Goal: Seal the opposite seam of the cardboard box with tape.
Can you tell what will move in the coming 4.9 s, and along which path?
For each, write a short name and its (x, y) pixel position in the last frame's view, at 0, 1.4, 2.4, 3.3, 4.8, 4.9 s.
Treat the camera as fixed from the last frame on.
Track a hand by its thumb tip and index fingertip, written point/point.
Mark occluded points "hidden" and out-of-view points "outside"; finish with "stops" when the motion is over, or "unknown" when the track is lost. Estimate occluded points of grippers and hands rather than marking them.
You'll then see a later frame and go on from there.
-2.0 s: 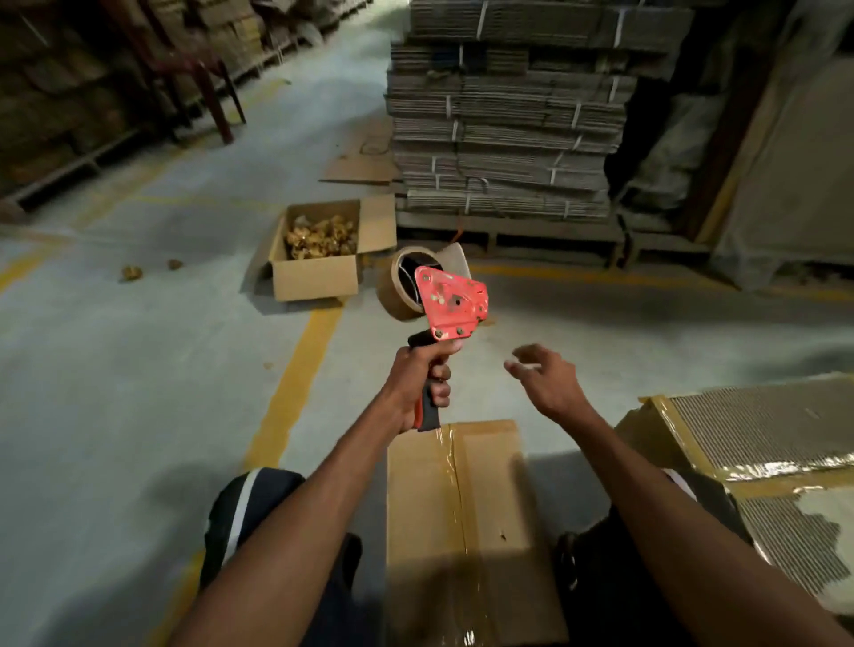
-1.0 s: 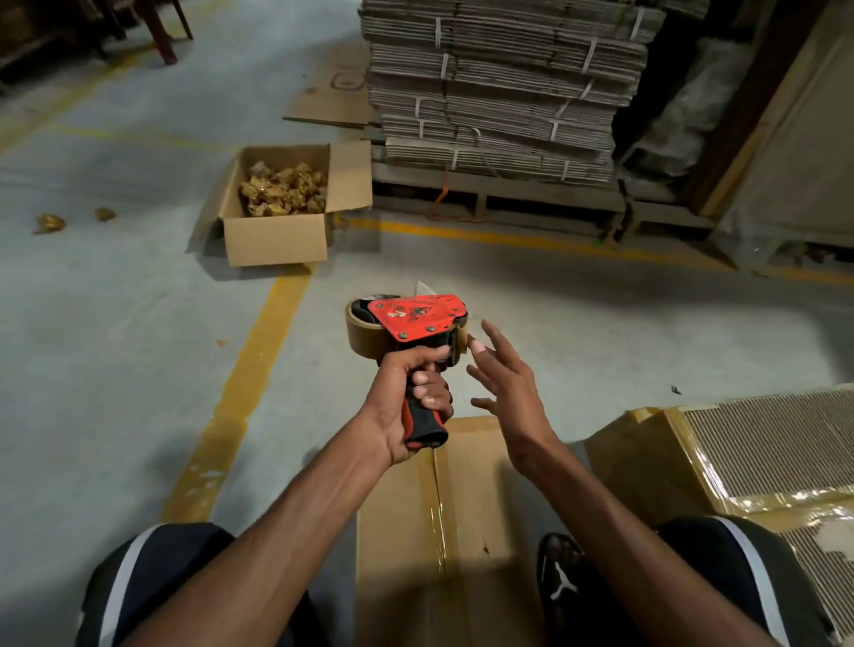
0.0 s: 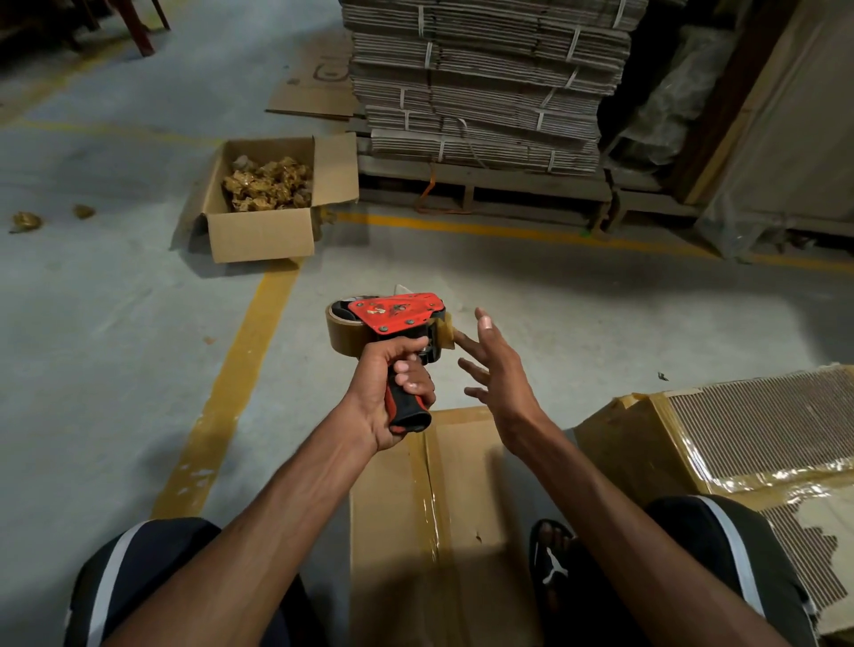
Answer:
red tape dispenser with brown tape: (395, 332) (403, 293) (442, 362) (438, 370) (434, 394) (434, 395)
left hand: (428, 344)/(408, 361) (425, 339)/(411, 355) (411, 408)/(415, 419) (412, 392)/(405, 391) (403, 404)/(396, 394) (403, 405)/(397, 394)
right hand: (486, 316)/(482, 308) (493, 326)/(454, 379) (513, 374)/(506, 377) (514, 371)/(517, 383) (490, 401)/(506, 380) (491, 399)/(507, 382)

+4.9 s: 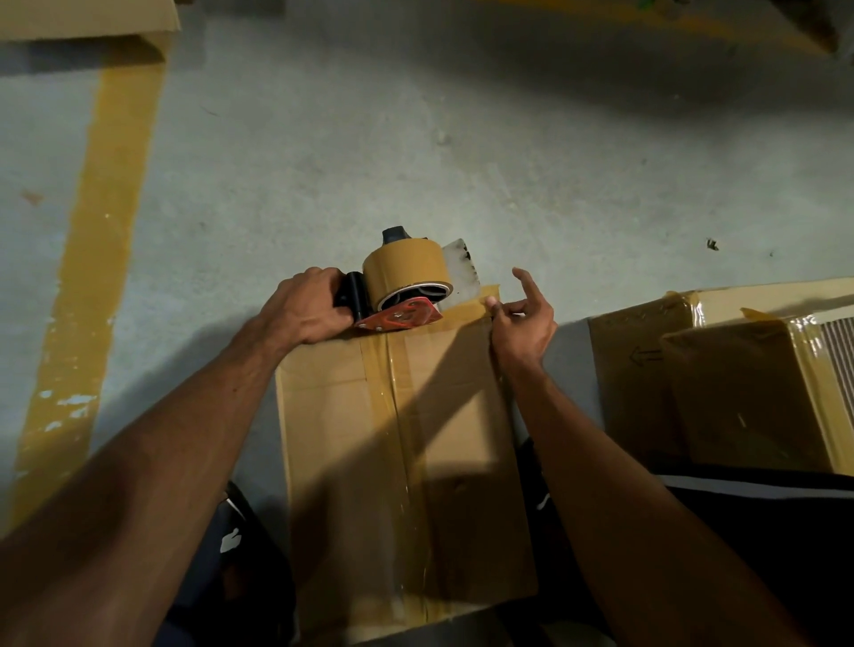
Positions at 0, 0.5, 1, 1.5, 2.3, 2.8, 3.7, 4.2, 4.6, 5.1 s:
red tape dispenser with brown tape: (400, 293) (396, 293) (394, 292) (339, 275) (241, 274) (244, 279) (219, 322) (197, 352) (175, 391) (175, 389)
taped brown cardboard box: (403, 467) (403, 467) (403, 467) (389, 435) (371, 371) stops
left hand: (350, 313)/(340, 293) (345, 316)/(341, 300) (343, 314)/(342, 300) (299, 321)/(294, 316) (240, 335)/(229, 337) (237, 339)/(221, 334) (208, 389)/(190, 383) (184, 413)/(168, 412) (154, 463)/(142, 458) (157, 456)/(138, 451)
right hand: (487, 295)/(514, 268) (492, 305)/(515, 294) (480, 298)/(480, 318) (421, 257)/(431, 269) (296, 233)/(319, 221) (308, 229)/(323, 219) (293, 328)/(283, 291) (284, 344)/(282, 290) (279, 352)/(271, 287) (188, 444)/(229, 374)

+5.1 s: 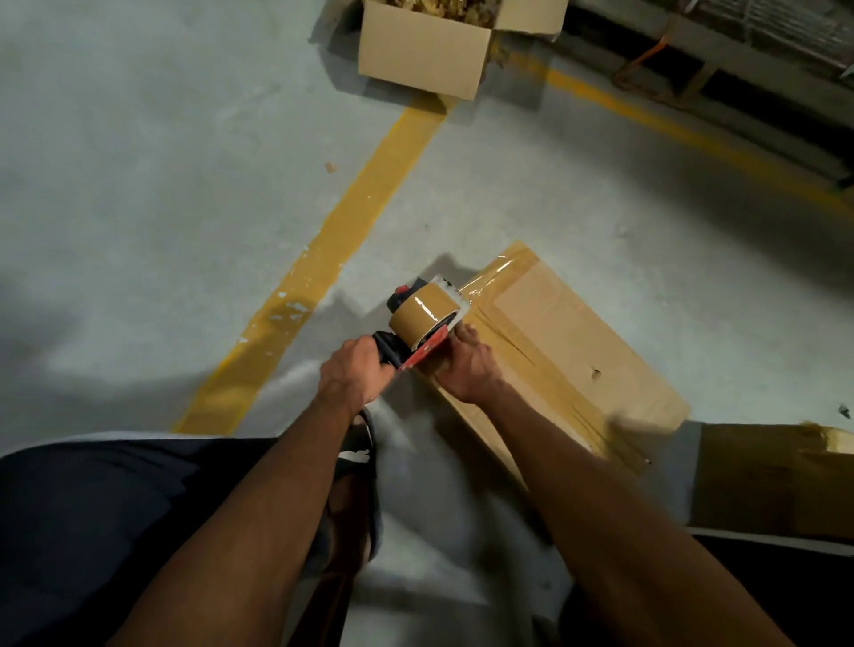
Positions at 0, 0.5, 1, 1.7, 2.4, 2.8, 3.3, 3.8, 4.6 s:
red tape dispenser with brown tape: (422, 323) (415, 335) (393, 350) (395, 350) (400, 368) (385, 374) (339, 323) (351, 330) (351, 330)
taped brown cardboard box: (547, 374) (547, 374) (547, 374) (547, 374) (547, 374) (547, 374) (547, 374) (538, 386) (515, 448)
left hand: (388, 361)/(372, 354) (378, 379)/(368, 373) (355, 396)/(343, 388) (357, 395)/(345, 392) (355, 402)/(346, 394) (345, 401)/(335, 395) (341, 362)/(324, 350) (444, 382)/(428, 385) (426, 385)/(429, 370)
right hand: (418, 361)/(438, 332) (435, 382)/(444, 339) (441, 381)/(451, 318) (371, 379)/(429, 337) (369, 406)/(429, 372) (358, 408)/(428, 376) (405, 431)/(429, 374) (545, 361)/(557, 330) (557, 456)/(607, 428)

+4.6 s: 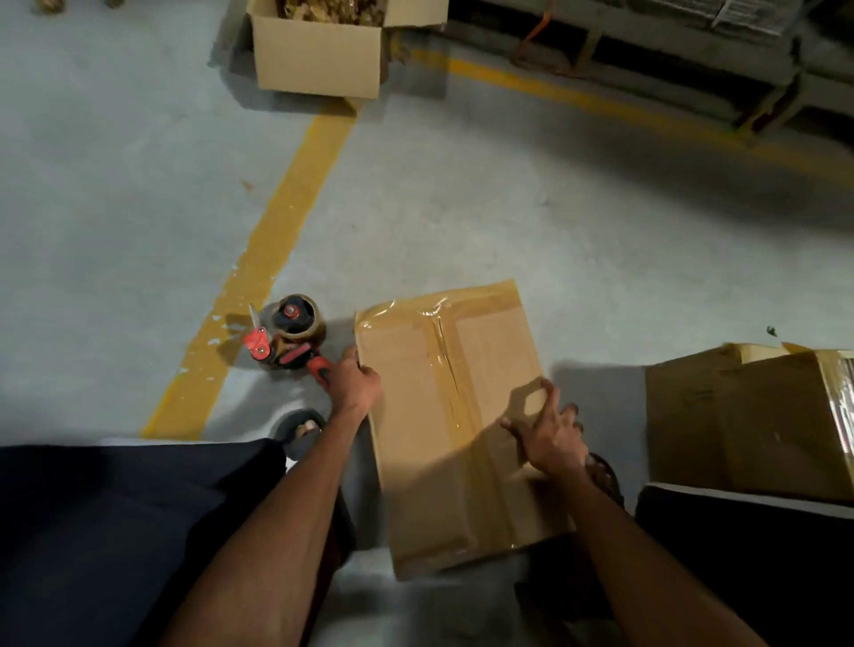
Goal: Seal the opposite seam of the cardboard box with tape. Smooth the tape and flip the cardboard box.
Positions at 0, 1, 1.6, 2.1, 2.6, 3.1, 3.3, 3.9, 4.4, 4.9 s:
left hand: (365, 376)/(369, 362) (373, 318)/(374, 323) (375, 314)/(376, 321) (401, 312)/(399, 311) (398, 303)/(392, 325) (393, 311)/(406, 319) (395, 313)/(406, 318) (396, 313)/(405, 318) (394, 315)/(406, 320) (399, 313)/(388, 298)
right hand: (499, 419)/(544, 384) (526, 325)/(540, 319) (527, 314)/(540, 315) (428, 333)/(429, 312) (492, 302)/(509, 328) (496, 297)/(496, 305) (498, 298)/(497, 308) (498, 301)/(498, 309) (498, 305)/(497, 313) (509, 308)/(540, 283)

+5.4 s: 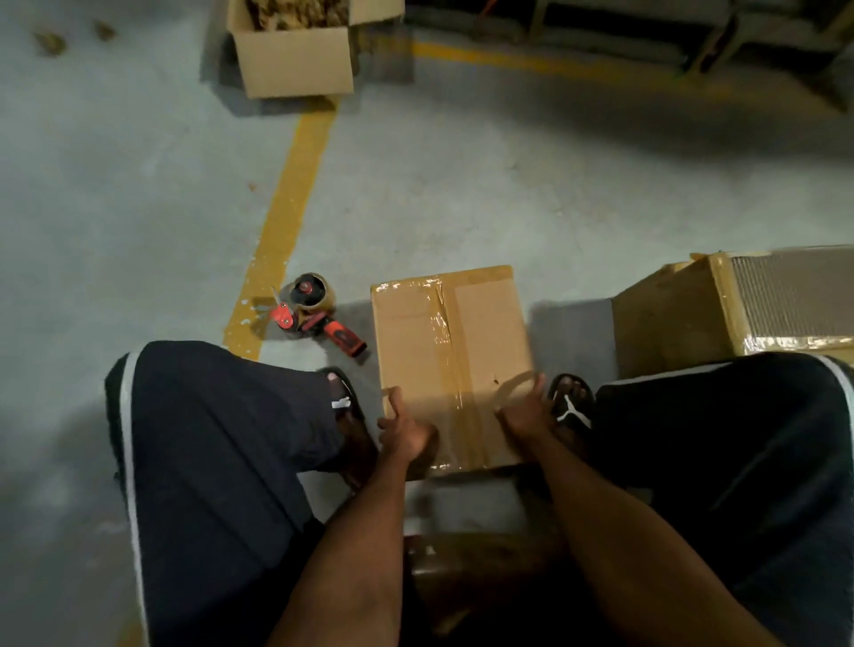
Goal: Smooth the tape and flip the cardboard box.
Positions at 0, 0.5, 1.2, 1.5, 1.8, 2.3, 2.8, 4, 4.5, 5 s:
taped brown cardboard box: (454, 370) (458, 353) (451, 312) (439, 292) (425, 279) (472, 284) (482, 334) (463, 337) (461, 314) (453, 333)
left hand: (426, 429)/(398, 391) (410, 346)/(377, 310) (387, 282)/(308, 263) (457, 290)/(365, 294) (480, 300)/(364, 290) (467, 334)/(445, 225) (437, 357)/(484, 259) (409, 290)/(362, 268) (418, 323)/(379, 298) (426, 330)/(387, 306)
right hand: (497, 413)/(543, 375) (511, 336)/(539, 313) (499, 298)/(540, 283) (491, 308)/(530, 302) (469, 337)/(491, 326) (505, 312)/(524, 290) (526, 329)/(612, 267) (540, 318)/(585, 273) (501, 332)/(540, 293) (499, 345)/(521, 313)

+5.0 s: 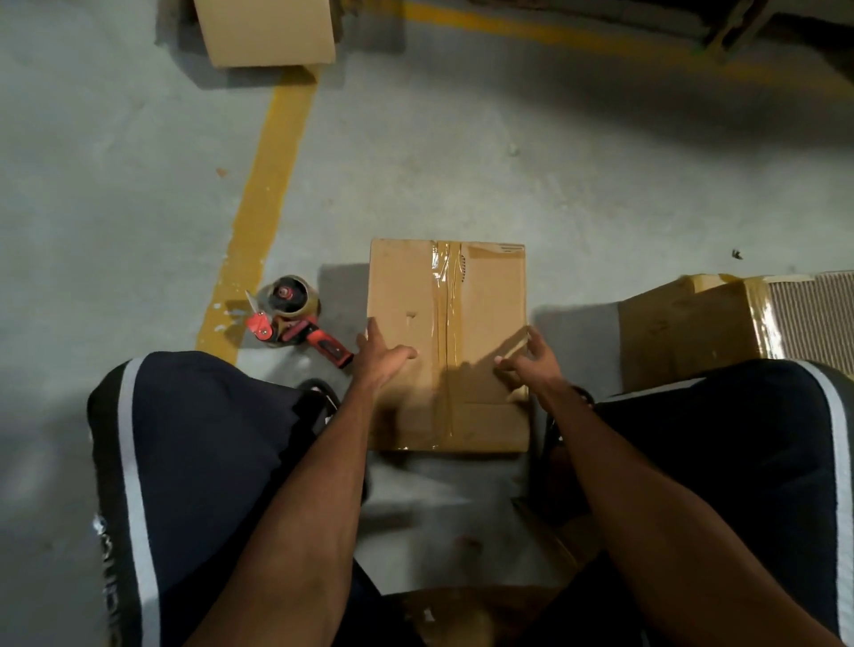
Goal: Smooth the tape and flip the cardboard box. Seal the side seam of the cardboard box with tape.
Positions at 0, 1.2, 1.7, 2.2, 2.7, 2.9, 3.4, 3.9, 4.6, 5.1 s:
red tape dispenser with brown tape: (288, 316) (288, 316) (287, 314) (281, 311) (362, 256) (402, 202) (448, 183) (442, 168) (422, 176) (431, 174)
left hand: (420, 351)/(376, 321) (359, 341)/(324, 342) (339, 338)/(331, 340) (318, 324)/(322, 332) (389, 305)/(386, 310) (420, 287)/(418, 289) (494, 212)/(478, 244) (492, 190)/(474, 214) (468, 200)/(449, 219) (474, 202)/(458, 223)
right hand: (500, 366)/(524, 328) (430, 356)/(445, 321) (427, 332)/(444, 301) (430, 334)/(441, 304) (435, 357)/(442, 339) (492, 291)/(495, 290) (545, 224)/(574, 158) (563, 147)/(565, 112) (567, 160)/(530, 175) (552, 178)/(537, 222)

